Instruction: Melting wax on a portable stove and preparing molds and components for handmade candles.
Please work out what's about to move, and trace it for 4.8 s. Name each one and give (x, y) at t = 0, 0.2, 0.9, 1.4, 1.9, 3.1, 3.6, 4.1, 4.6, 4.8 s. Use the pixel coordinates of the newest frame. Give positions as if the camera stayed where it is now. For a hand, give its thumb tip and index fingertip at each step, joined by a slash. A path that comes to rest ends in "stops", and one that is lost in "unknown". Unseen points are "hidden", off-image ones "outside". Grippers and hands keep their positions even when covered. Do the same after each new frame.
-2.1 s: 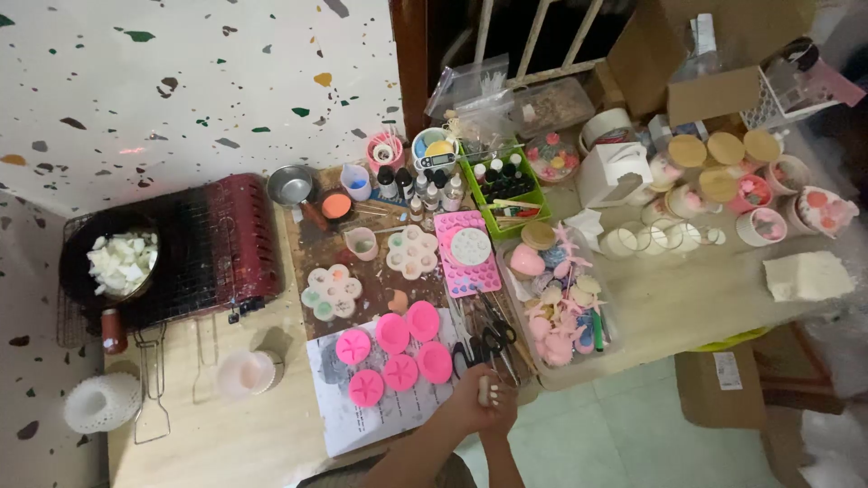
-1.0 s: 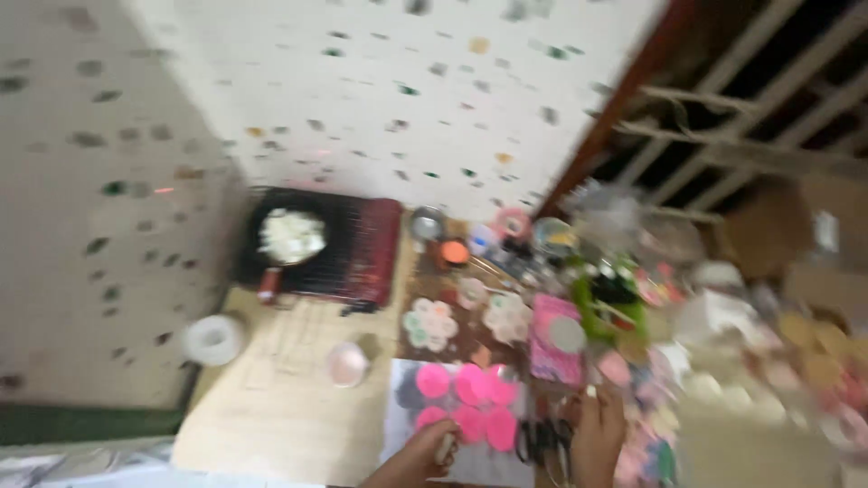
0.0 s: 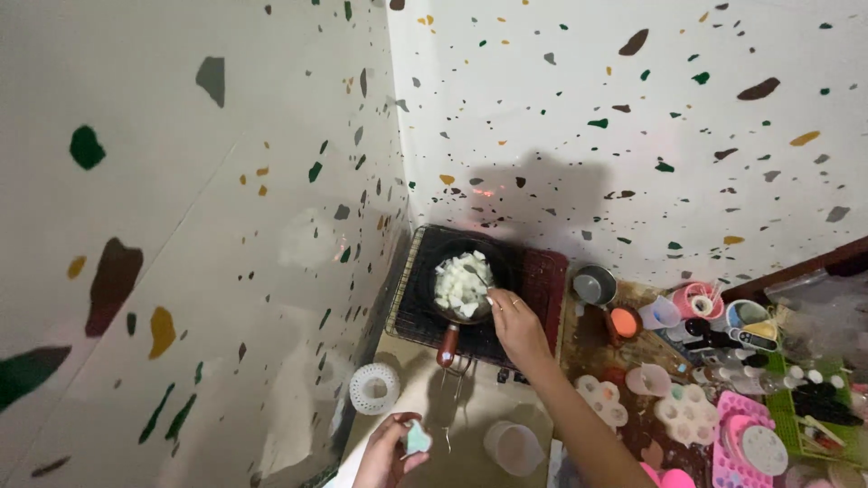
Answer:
small metal spoon: (483, 289) (480, 295) (497, 290) (487, 276) (489, 270) (490, 286) (482, 284) (482, 274) (486, 273) (495, 282)
left hand: (403, 426)/(416, 417) (403, 403)/(416, 404) (445, 361)/(439, 357) (449, 358)/(437, 347) (447, 359)/(437, 350) (446, 356)/(434, 358) (447, 356)/(434, 354) (445, 355)/(432, 351) stops
right hand: (494, 305)/(492, 294) (492, 305)/(489, 296) (525, 280)/(517, 284) (492, 289)/(491, 282) (502, 270)/(501, 269) (515, 286)/(507, 285) (492, 296)/(489, 286) (493, 282)/(490, 276) (507, 259)/(500, 265) (523, 266)/(514, 277)

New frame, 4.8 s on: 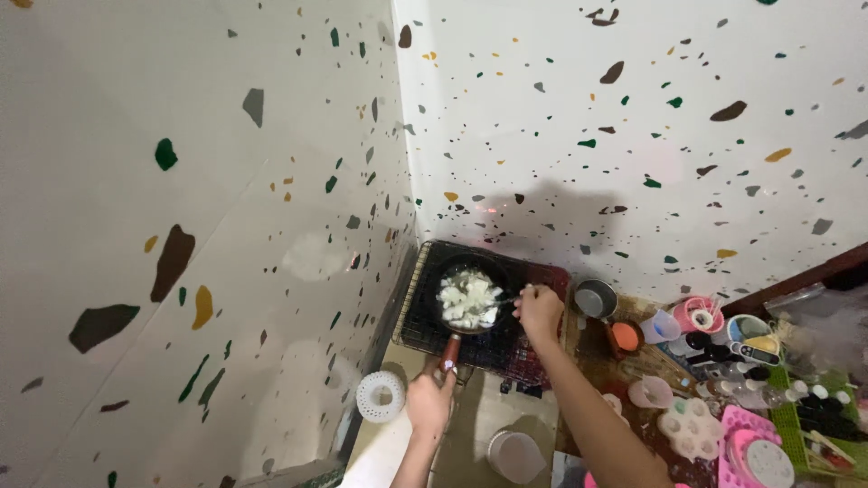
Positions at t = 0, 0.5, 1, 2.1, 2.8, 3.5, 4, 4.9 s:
small metal spoon: (503, 301) (507, 295) (491, 301) (481, 303) (465, 323) (480, 301) (478, 313) (474, 338)
small translucent silicone mold: hidden hidden hidden hidden hidden hidden (418, 432) (418, 472)
left hand: (453, 372)/(443, 362) (450, 394)/(439, 387) (439, 426)/(435, 420) (449, 369)/(435, 355) (448, 366)/(435, 354) (451, 379)/(432, 364) (426, 431)/(420, 418) (415, 479)/(410, 463)
right hand: (530, 286)/(521, 297) (523, 295)/(520, 294) (505, 304)/(500, 299) (491, 314)/(488, 308) (477, 334)/(475, 324) (491, 309)/(488, 303) (496, 298)/(491, 288) (489, 344)/(485, 337)

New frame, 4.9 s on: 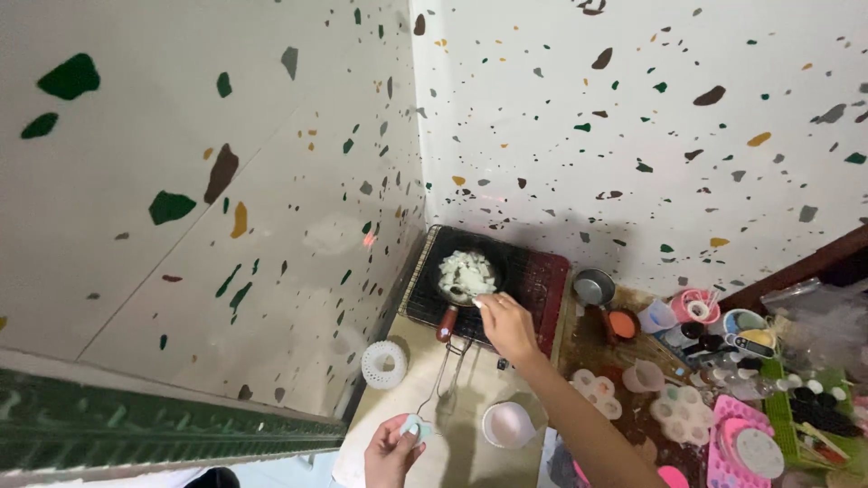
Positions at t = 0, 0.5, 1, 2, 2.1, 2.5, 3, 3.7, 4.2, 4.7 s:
small metal spoon: (471, 298) hidden hidden (544, 455) (561, 462) hidden hidden hidden hidden hidden
small translucent silicone mold: (415, 428) (406, 455) (401, 451) (537, 429) (561, 439) outside outside outside outside outside
mint green wax shape: (415, 428) (406, 455) (401, 451) (537, 429) (561, 439) outside outside outside outside outside
left hand: (411, 433)/(408, 420) (400, 455)/(397, 444) (394, 452)/(391, 440) (525, 433)/(525, 408) (551, 440)/(552, 417) (622, 479)/(628, 470) outside outside outside outside
right hand: (485, 304)/(481, 298) (489, 281)/(485, 275) (487, 290)/(483, 282) (571, 468)/(566, 447) (588, 477)/(579, 462) outside outside outside outside outside

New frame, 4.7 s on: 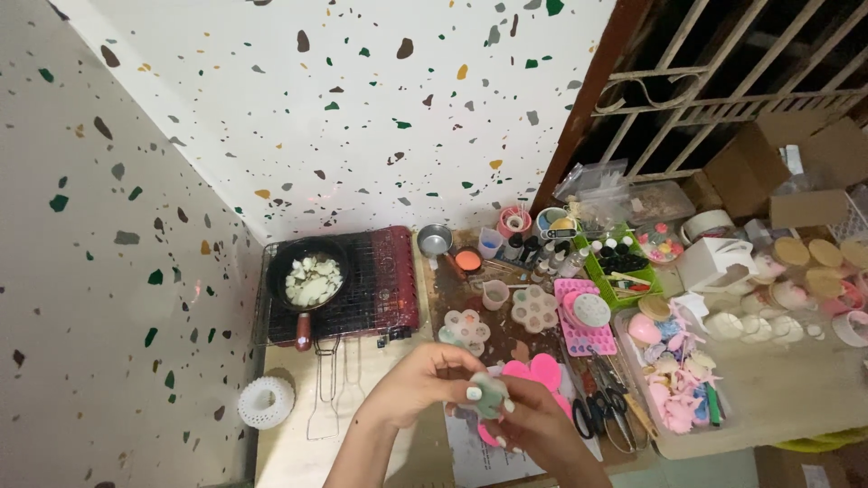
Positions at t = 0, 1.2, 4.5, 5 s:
left hand: (477, 394)/(484, 382) (480, 376)/(494, 359) unknown
right hand: (506, 405)/(486, 388) (509, 395)/(511, 366) outside outside

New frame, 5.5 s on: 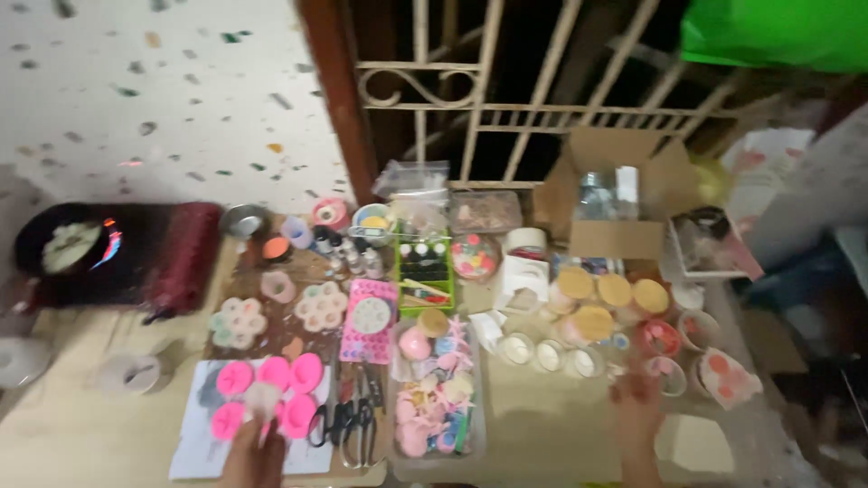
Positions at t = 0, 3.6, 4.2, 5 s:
flower-shaped silicone mold with colored wax: (237, 323) (227, 302) (147, 351) (211, 443)
green wax succulent: hidden hidden (174, 318) (264, 399)
right hand: (617, 380)/(618, 373) (239, 300)/(262, 295) (221, 376)/(244, 345) (287, 411)/(293, 393)

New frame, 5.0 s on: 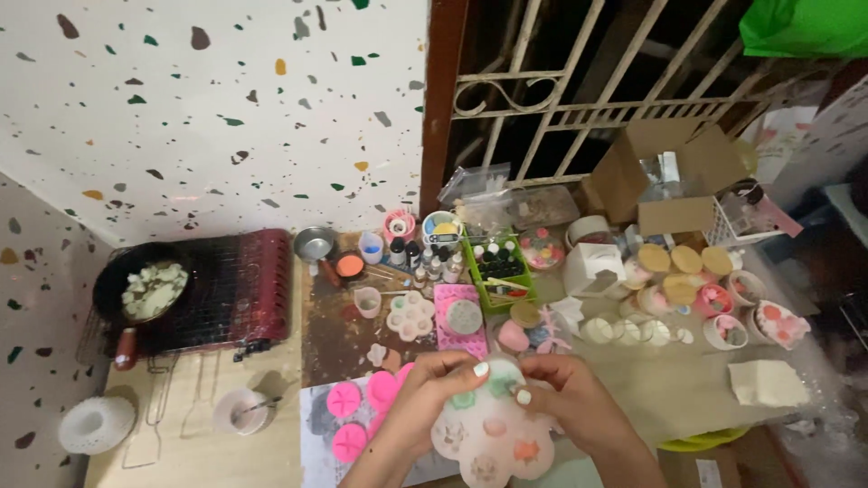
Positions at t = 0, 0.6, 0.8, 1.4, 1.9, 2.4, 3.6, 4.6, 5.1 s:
flower-shaped silicone mold with colored wax: (494, 424) (557, 422) (564, 423) (571, 423) (582, 421) (593, 430) (602, 434) (561, 413) hidden
green wax succulent: (502, 385) (573, 378) (580, 386) (590, 394) (594, 386) (607, 398) (622, 415) (679, 350) hidden
left hand: (481, 370)/(486, 378) (564, 373)/(552, 374) (584, 412)/(562, 383) (584, 422)/(574, 392) (585, 373)/(581, 376) (599, 378)/(589, 385) (598, 373)/(593, 389) (535, 379)/(547, 382) unknown
right hand: (518, 394)/(507, 380) (576, 393)/(567, 368) (585, 389)/(575, 377) (592, 362)/(571, 370) (608, 397)/(592, 377) (626, 402)/(605, 380) (642, 422)/(618, 395) (694, 354)/(674, 347) (692, 382)/(686, 380)

